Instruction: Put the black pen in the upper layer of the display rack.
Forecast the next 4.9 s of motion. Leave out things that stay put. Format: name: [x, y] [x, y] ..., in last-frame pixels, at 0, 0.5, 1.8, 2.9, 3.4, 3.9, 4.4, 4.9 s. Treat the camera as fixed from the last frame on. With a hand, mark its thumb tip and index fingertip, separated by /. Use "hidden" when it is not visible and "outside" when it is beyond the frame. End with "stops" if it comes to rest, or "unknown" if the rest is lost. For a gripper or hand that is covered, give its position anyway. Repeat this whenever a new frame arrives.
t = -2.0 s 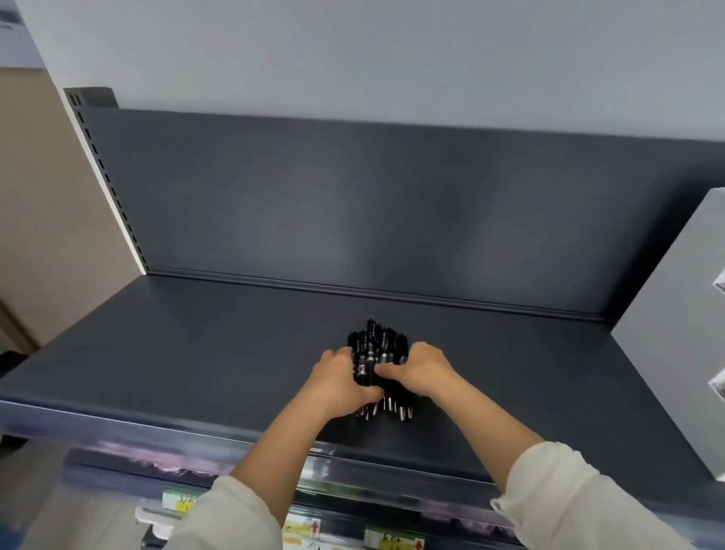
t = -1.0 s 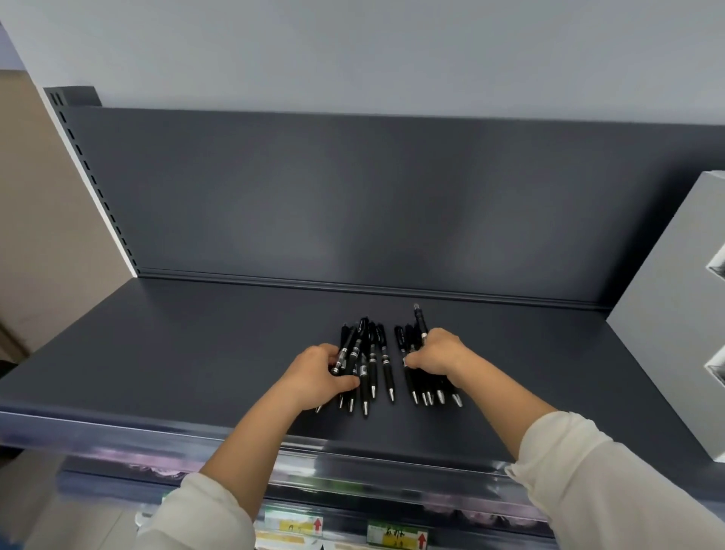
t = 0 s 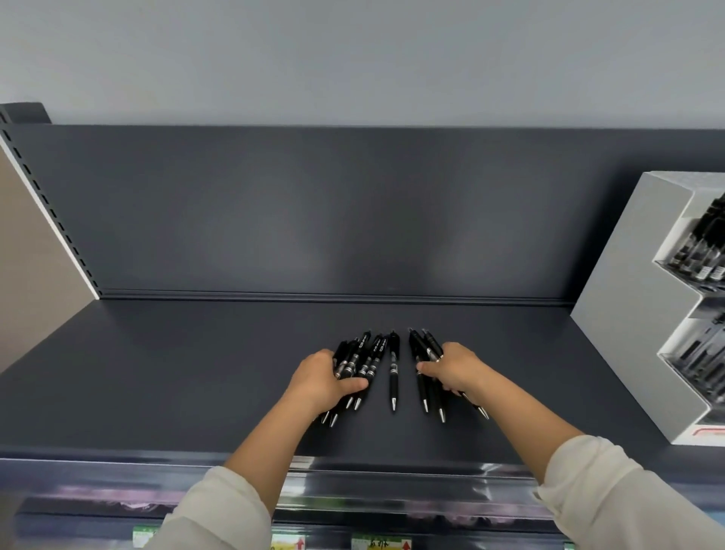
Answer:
bunch of black pens: [353, 369] [345, 370] [320, 354] [376, 351] [455, 378] [683, 452] outside outside
small bunch of black pens: [433, 372] [431, 370] [407, 365] [501, 376] [535, 394] outside outside outside
left hand: [366, 376]/[341, 362] [330, 377]/[318, 375] [347, 372]/[306, 351] [375, 373]/[369, 378] [503, 396]/[493, 402] outside outside outside
right hand: [418, 361]/[433, 367] [424, 361]/[433, 365] [397, 366]/[414, 367] [476, 357]/[476, 365] [496, 374]/[495, 381] outside/[723, 447] outside outside

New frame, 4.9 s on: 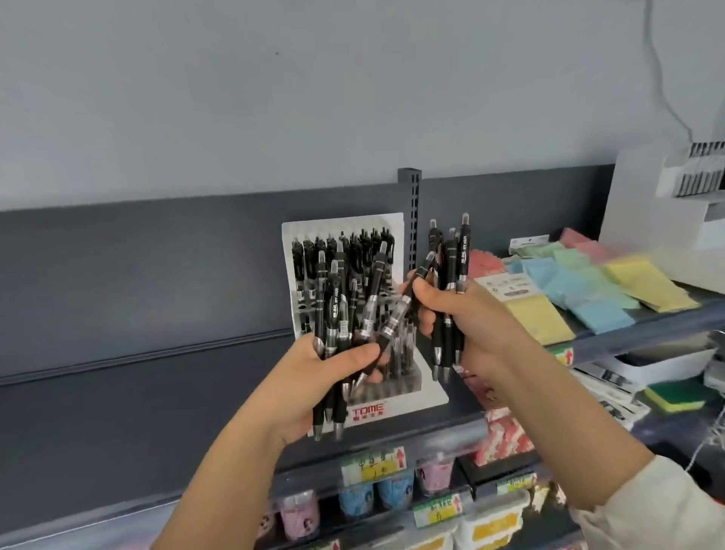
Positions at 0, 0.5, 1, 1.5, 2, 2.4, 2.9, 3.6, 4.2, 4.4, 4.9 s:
bunch of black pens: [339, 335] [289, 280] [288, 280] [312, 268] [398, 287] [432, 303] [449, 301] [330, 260] [300, 276] stops
small bunch of black pens: [449, 297] [423, 206] [381, 235] [416, 254] [435, 272] [456, 291] hidden hidden hidden hidden hidden
black pen: [395, 318] [391, 234] [370, 263] hidden hidden hidden hidden hidden hidden hidden hidden
black pen: hidden hidden hidden hidden hidden hidden [478, 286] [425, 227] [389, 245] [386, 252] [381, 264]
left hand: [381, 348]/[384, 347] [318, 282]/[313, 289] [318, 281]/[311, 290] [342, 272]/[341, 276] [428, 287]/[436, 283] [481, 312]/[447, 293] [487, 315]/[463, 304] [371, 271]/[357, 266] [340, 289]/[325, 288] stops
right hand: [407, 284]/[404, 288] [390, 213]/[405, 213] [361, 256]/[380, 253] [393, 235]/[390, 246] [412, 249]/[410, 263] [439, 253]/[422, 277] [472, 261]/[458, 266] [430, 212]/[425, 205] [394, 228]/[392, 237] [387, 234]/[384, 239] [380, 256]/[386, 271]

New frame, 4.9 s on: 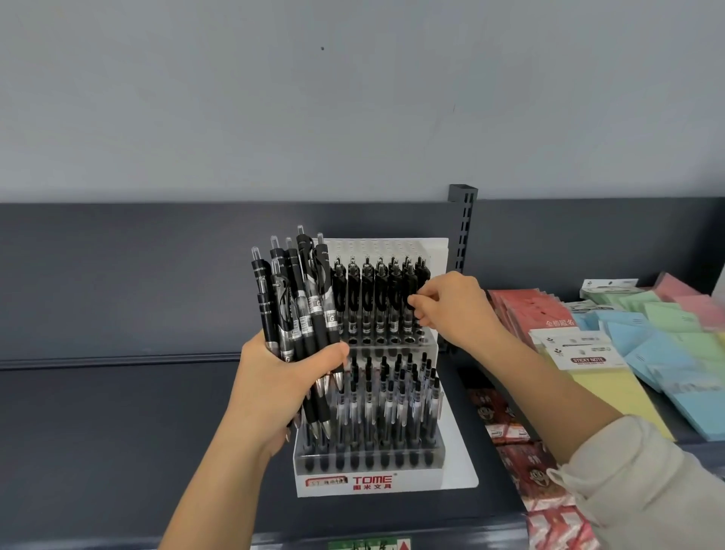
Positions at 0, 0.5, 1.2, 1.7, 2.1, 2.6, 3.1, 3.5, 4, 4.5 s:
bunch of black pens: [301, 323] [326, 334] [293, 338] [293, 340] [305, 335] [320, 358] [296, 400] [206, 375] [188, 340] [195, 347]
black pen: hidden [359, 323] [453, 278] [425, 303] [423, 304] hidden hidden hidden hidden hidden
black pen: hidden hidden hidden hidden hidden [348, 322] [348, 343] [339, 280] [303, 309] [297, 316]
black pen: hidden hidden hidden hidden hidden hidden hidden hidden [224, 319] [238, 333]
left hand: [348, 348]/[333, 338] [369, 371]/[357, 341] [345, 360]/[324, 347] [346, 361]/[325, 349] [357, 357]/[337, 344] [373, 397]/[357, 367] [358, 427]/[336, 405] [253, 372]/[248, 372] [227, 346]/[222, 332] [234, 353]/[229, 333]
right hand: [411, 294]/[417, 313] [351, 286]/[361, 283] [466, 245]/[463, 242] [432, 282]/[433, 267] [427, 294]/[427, 292] [343, 313]/[353, 299] [343, 319]/[347, 314] [342, 250]/[355, 252] [294, 289]/[312, 289] [304, 287]/[316, 290]

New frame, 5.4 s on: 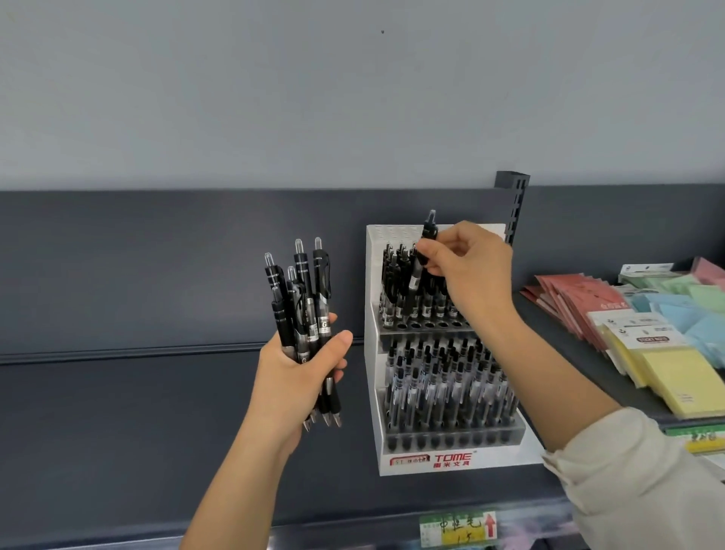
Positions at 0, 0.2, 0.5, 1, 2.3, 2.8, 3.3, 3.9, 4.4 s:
bunch of black pens: [305, 325] [308, 330] [319, 321] [356, 317] [325, 312] [345, 315] [354, 324] [337, 323] [329, 327]
black pen: [419, 268] [404, 295] [405, 298] hidden hidden hidden hidden hidden hidden
black pen: hidden hidden hidden [385, 323] [428, 270] [420, 298] hidden hidden hidden
black pen: hidden hidden hidden hidden hidden [369, 299] [396, 314] [456, 259] [434, 299]
left hand: [347, 333]/[337, 317] [347, 335]/[339, 318] [361, 326]/[350, 314] [399, 318]/[394, 308] [354, 314]/[349, 315] [374, 316]/[369, 314] [395, 338]/[384, 328] [369, 322]/[366, 326] [363, 318]/[358, 331]
right hand: [418, 239]/[429, 248] [400, 269]/[414, 274] [399, 278]/[414, 283] [390, 285]/[384, 286] [432, 240]/[438, 236] [421, 273]/[431, 267] [391, 293]/[398, 306] [458, 248]/[462, 240] [430, 291]/[437, 293]

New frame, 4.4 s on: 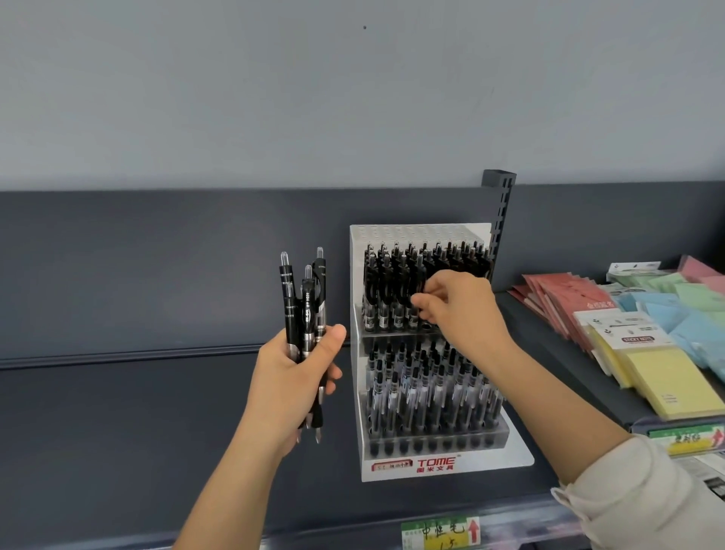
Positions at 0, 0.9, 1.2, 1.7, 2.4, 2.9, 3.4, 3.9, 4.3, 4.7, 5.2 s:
bunch of black pens: [305, 331] [332, 338] [315, 333] [316, 333] [348, 331] [378, 340] [363, 327] [351, 324] [341, 328] [357, 326] [382, 323]
black pen: hidden [387, 318] [470, 260] [445, 278] [429, 301] hidden hidden hidden hidden hidden hidden
black pen: hidden hidden hidden hidden hidden [407, 363] [439, 319] [464, 276] [447, 299] [444, 304] hidden
left hand: [339, 322]/[335, 335] [371, 338]/[366, 345] [350, 321]/[348, 331] [351, 315]/[349, 328] [384, 319]/[380, 330] [416, 339]/[420, 344] [397, 332]/[403, 329] [376, 318]/[381, 337] [360, 319]/[376, 314] [386, 318]/[386, 313] [407, 331]/[409, 332]
right hand: [412, 292]/[419, 294] [389, 307]/[384, 298] [480, 247]/[467, 232] [453, 260]/[450, 273] [429, 290]/[446, 316] [411, 329]/[421, 340] [445, 312]/[442, 292] [467, 258]/[470, 250] [448, 279]/[449, 278] [444, 285]/[450, 294] [436, 308]/[426, 311]

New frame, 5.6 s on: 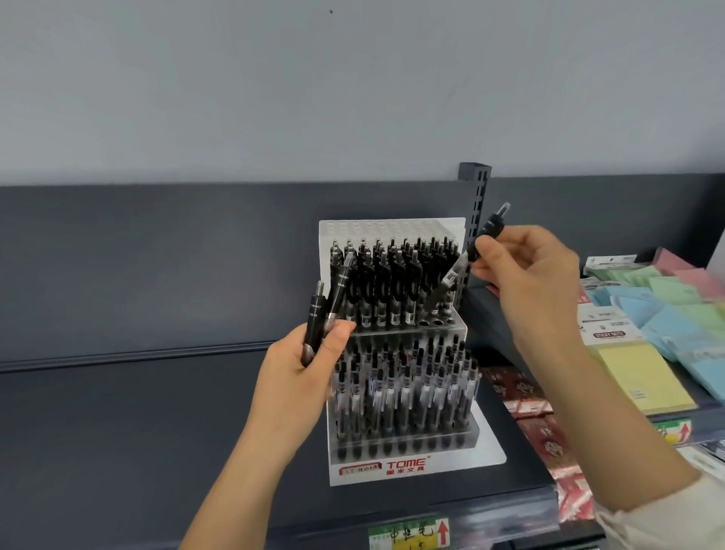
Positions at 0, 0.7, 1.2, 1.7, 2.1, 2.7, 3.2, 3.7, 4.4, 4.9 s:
bunch of black pens: [324, 320] [323, 318] [339, 322] hidden hidden hidden hidden hidden hidden hidden
black pen: [461, 263] [430, 294] [428, 299] hidden hidden hidden hidden hidden hidden hidden
black pen: hidden hidden hidden [397, 316] [473, 255] [445, 296] hidden hidden hidden hidden
black pen: hidden hidden hidden [357, 344] [308, 338] [283, 322] [391, 327] [500, 267] [456, 298] [457, 301]
left hand: [344, 323]/[351, 333] [349, 318]/[362, 322] [356, 326]/[344, 354] [387, 342]/[389, 340] [339, 322]/[347, 298] [291, 320]/[300, 327] [395, 341]/[404, 315] [335, 329]/[331, 310] [330, 331]/[329, 315] [331, 344]/[324, 325]
right hand: [480, 237]/[484, 233] [428, 279]/[433, 282] [427, 278]/[434, 269] [385, 312]/[391, 317] [483, 240]/[482, 227] [449, 283]/[453, 300] [388, 319]/[394, 319] [506, 244]/[520, 252] [455, 278]/[461, 285] [462, 332]/[458, 312]

